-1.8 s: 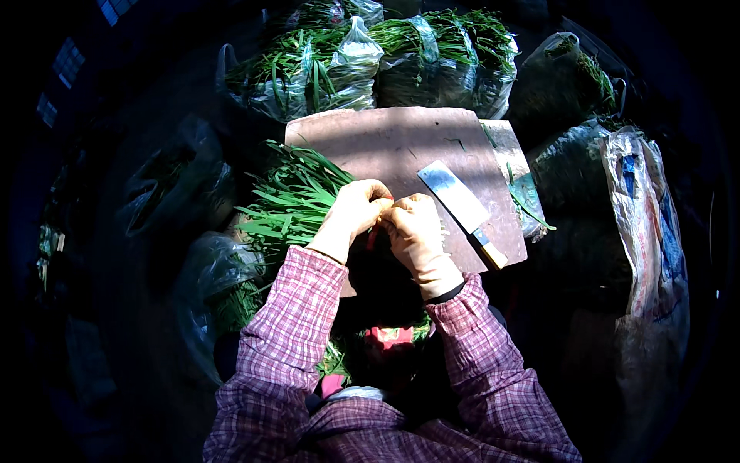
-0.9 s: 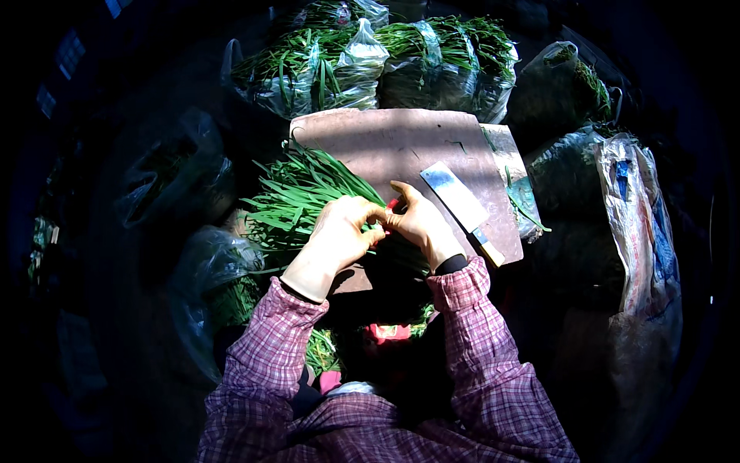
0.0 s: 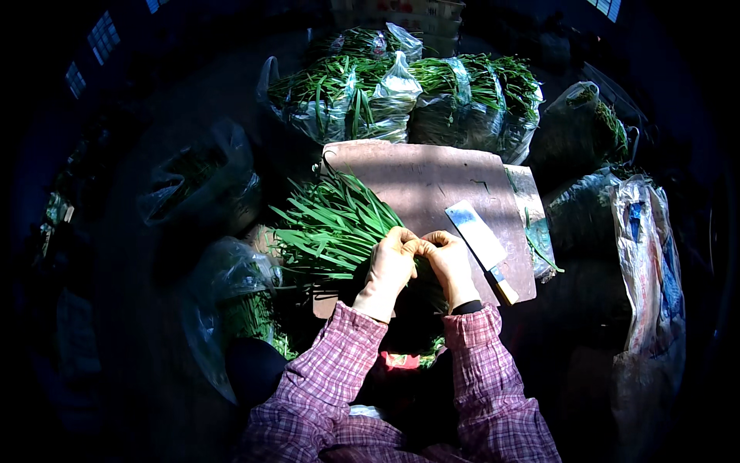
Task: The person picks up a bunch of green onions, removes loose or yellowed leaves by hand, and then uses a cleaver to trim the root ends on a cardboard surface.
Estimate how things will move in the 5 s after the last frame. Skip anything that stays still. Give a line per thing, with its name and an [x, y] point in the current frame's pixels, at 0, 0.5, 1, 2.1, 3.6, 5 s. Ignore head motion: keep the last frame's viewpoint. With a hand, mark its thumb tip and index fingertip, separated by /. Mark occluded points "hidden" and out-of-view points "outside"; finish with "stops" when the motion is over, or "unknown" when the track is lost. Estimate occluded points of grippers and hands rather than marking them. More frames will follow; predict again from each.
bunch of green onions: [361, 235] [359, 237] [359, 231] [367, 234] [366, 225] [351, 254]
left hand: [416, 241]/[414, 242] [416, 249]/[416, 250] [399, 226]/[399, 230] [410, 273]/[414, 265] [428, 240]/[432, 236] [412, 248]/[410, 246]
right hand: [419, 243]/[422, 242] [418, 245]/[424, 243] [415, 262]/[418, 262] [427, 244]/[428, 239] [435, 250]/[435, 247] [408, 255]/[419, 222]

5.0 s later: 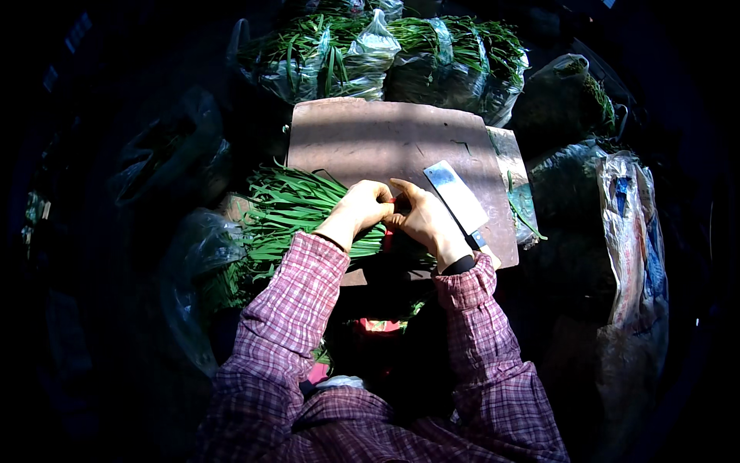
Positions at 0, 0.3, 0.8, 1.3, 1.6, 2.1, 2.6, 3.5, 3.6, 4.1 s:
red tie band: [388, 235] [394, 222] [391, 227] [388, 232] [387, 235] [389, 241] [387, 218] [396, 211] [393, 212] hidden
left hand: [388, 211]/[386, 209] [390, 224]/[388, 205] [389, 240]/[390, 234] [396, 209]/[394, 208] [390, 215]/[389, 216] [382, 200]/[383, 204] [391, 217]/[371, 182] [399, 224]/[399, 192] [394, 210]/[393, 180] [390, 233]/[394, 223]
right hand: [384, 217]/[395, 183] [391, 219]/[398, 184] [388, 216]/[393, 207] [396, 206]/[402, 208] [396, 207]/[405, 210] [395, 234]/[397, 231] [405, 204]/[416, 195] [408, 213]/[414, 204] [403, 220]/[407, 212] [391, 207]/[392, 193]

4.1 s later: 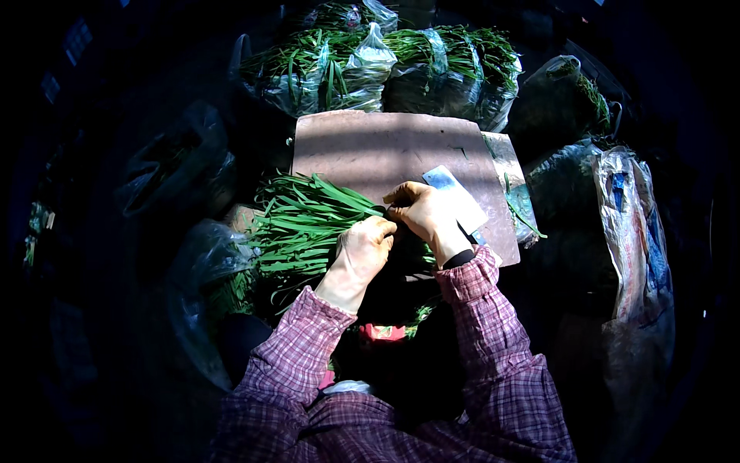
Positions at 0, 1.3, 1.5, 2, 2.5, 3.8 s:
wooden-handled steel cleaver: [464, 212] [465, 213] [465, 209] [449, 235] [439, 247] [424, 243]
left hand: [391, 236]/[394, 226] [399, 257]/[410, 207] [382, 252]/[380, 201] [404, 251]/[399, 212] stops
right hand: [391, 211]/[392, 198] [476, 247]/[481, 232] [474, 238]/[481, 222] [451, 273]/[457, 263] [440, 286]/[450, 291] [421, 275]/[427, 277]

